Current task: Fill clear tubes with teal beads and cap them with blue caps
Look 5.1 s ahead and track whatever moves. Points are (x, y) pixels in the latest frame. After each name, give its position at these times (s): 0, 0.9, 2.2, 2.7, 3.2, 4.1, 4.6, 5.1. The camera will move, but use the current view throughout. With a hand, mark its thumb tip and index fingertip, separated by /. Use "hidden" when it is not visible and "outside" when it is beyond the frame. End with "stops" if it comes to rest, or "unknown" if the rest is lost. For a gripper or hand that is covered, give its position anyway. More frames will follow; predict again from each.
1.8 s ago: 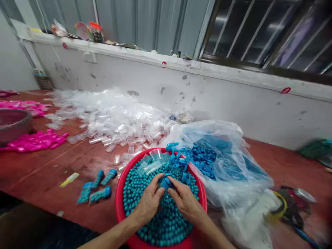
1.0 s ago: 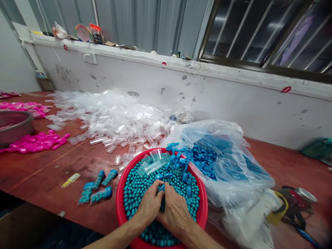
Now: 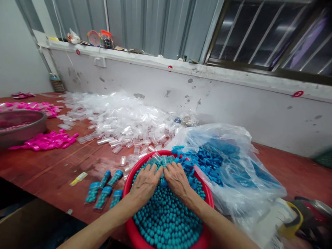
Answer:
clear plastic tube: (154, 163) (159, 167) hidden (173, 194) (172, 194) (168, 197) (170, 193) (170, 202)
blue cap: (163, 182) (168, 193) hidden (182, 183) (176, 185) (171, 188) (173, 185) (169, 190)
left hand: (157, 178)/(162, 171) (164, 166)/(164, 170) unknown
right hand: (167, 171)/(165, 174) (174, 194)/(171, 196) (189, 191)/(182, 185) (187, 185)/(180, 179) (182, 187)/(174, 183) (178, 191)/(171, 194) (171, 197)/(171, 177) (162, 214)/(168, 184)

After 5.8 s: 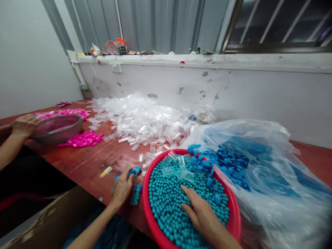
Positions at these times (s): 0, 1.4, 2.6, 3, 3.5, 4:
clear plastic tube: (130, 177) (117, 170) stops
clear plastic tube: hidden (141, 157) (183, 187) (187, 189) (192, 192) (188, 190)
blue cap: hidden hidden hidden hidden (204, 182) (194, 183)
left hand: (132, 172)/(132, 166) (151, 157)/(150, 155) (184, 184)/(182, 184) (182, 200)/(182, 200) (203, 194)/(200, 195) (194, 185)/(191, 185)
right hand: (184, 205)/(179, 187) (186, 205)/(180, 195) (185, 192)/(186, 193) (217, 187)/(213, 182) (206, 187)/(203, 183) (198, 191)/(192, 179)

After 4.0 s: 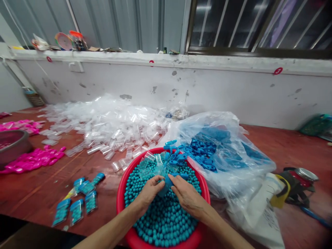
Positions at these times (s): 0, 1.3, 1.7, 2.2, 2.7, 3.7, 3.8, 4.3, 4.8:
clear plastic tube: (163, 188) (162, 193) (162, 195) (142, 190) (103, 180) (112, 181) stops
blue cap: (169, 180) (164, 185) (163, 184) (145, 185) (104, 176) (112, 175) stops
left hand: (168, 182)/(167, 182) (165, 188)/(164, 180) (164, 188)/(166, 180) (144, 188)/(146, 180) (114, 179)/(116, 173) (156, 179)/(164, 173) (161, 179)/(168, 177) (166, 193)/(165, 193) (169, 182)/(168, 181)
right hand: (173, 186)/(167, 176) (168, 183)/(166, 173) (158, 209)/(160, 181) (155, 213)/(157, 185) (180, 178)/(180, 179) (182, 184)/(179, 182) (183, 183)/(180, 183) (179, 182)/(177, 185) (178, 180)/(174, 173)

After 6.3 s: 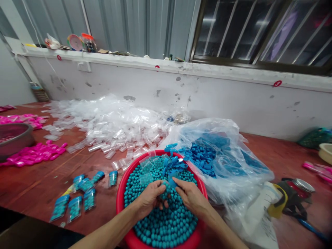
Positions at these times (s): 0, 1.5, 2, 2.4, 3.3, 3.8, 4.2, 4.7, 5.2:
clear plastic tube: (164, 190) (166, 198) (165, 198) (164, 199) (162, 199) (161, 199) (159, 203) (160, 198) (162, 207)
blue cap: (173, 182) (168, 188) (168, 189) (168, 190) (166, 190) (165, 191) (162, 197) (162, 190) (161, 197)
left hand: (169, 184)/(168, 187) (170, 194)/(168, 183) (168, 193)/(166, 182) (167, 197)/(166, 185) (167, 206)/(165, 185) (166, 204)/(164, 185) (166, 200)/(165, 191) (163, 194)/(163, 183) (168, 199)/(168, 198)
right hand: (176, 187)/(169, 178) (173, 192)/(165, 189) (172, 193)/(164, 193) (171, 192)/(164, 194) (170, 194)/(163, 189) (169, 196)/(162, 191) (169, 201)/(161, 198) (158, 214)/(160, 184) (154, 226)/(158, 191)

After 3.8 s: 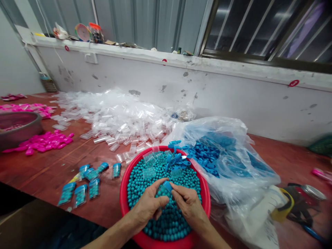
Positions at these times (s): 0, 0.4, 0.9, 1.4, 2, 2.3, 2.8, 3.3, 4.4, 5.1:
clear plastic tube: (163, 194) (162, 197) (163, 192) (164, 201) (117, 203) (92, 204) stops
blue cap: (168, 186) (165, 191) (165, 185) (164, 192) (122, 196) (100, 198) stops
clear plastic tube: (149, 173) (149, 173) (149, 173) (149, 173) (149, 173) (148, 171) (158, 176) (168, 180) (166, 185) (164, 189)
blue cap: hidden hidden hidden hidden hidden hidden hidden (178, 180) (171, 175) (168, 180)
left hand: (168, 199)/(167, 180) (169, 195)/(168, 186) (167, 189)/(166, 179) (171, 194)/(171, 193) (115, 175)/(119, 167) (150, 175)/(154, 167) (159, 184)/(160, 184) (177, 179)/(176, 180) (170, 179)/(168, 174) (170, 185)/(169, 176)
right hand: (172, 191)/(165, 186) (172, 196)/(164, 193) (161, 207)/(163, 179) (156, 219)/(161, 186) (170, 169)/(165, 167) (166, 176)/(166, 179) (170, 185)/(171, 176) (179, 185)/(176, 179) (174, 178)/(169, 174) (177, 188)/(166, 180)

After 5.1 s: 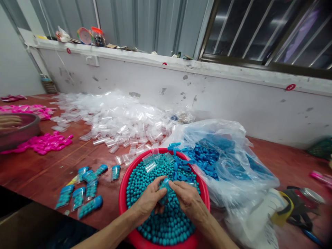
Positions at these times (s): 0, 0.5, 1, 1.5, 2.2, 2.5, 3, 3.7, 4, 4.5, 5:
clear plastic tube: (163, 192) (162, 194) (165, 195) (165, 197) (164, 198) (162, 198) (163, 201) stops
blue cap: (167, 183) (166, 186) (166, 187) (164, 188) (165, 187) (164, 186) (164, 190) (163, 191) (162, 192) (164, 194) (162, 191)
left hand: (169, 187)/(168, 178) (167, 186)/(167, 182) (167, 194)/(169, 179) (166, 192)/(168, 180) (168, 191)/(171, 184) (168, 191)/(168, 180) (168, 193)/(168, 186) (169, 196)/(168, 191) (168, 194)/(168, 192) (167, 202)/(168, 186) (165, 195)/(166, 188)
right hand: (176, 191)/(165, 183) (173, 187)/(174, 178) (159, 215)/(166, 175) (159, 214)/(167, 178) (158, 207)/(166, 181) (156, 220)/(168, 177) (157, 217)/(164, 183) (158, 215)/(164, 184) (155, 219)/(162, 186) (169, 191)/(162, 191) (160, 212)/(161, 187)

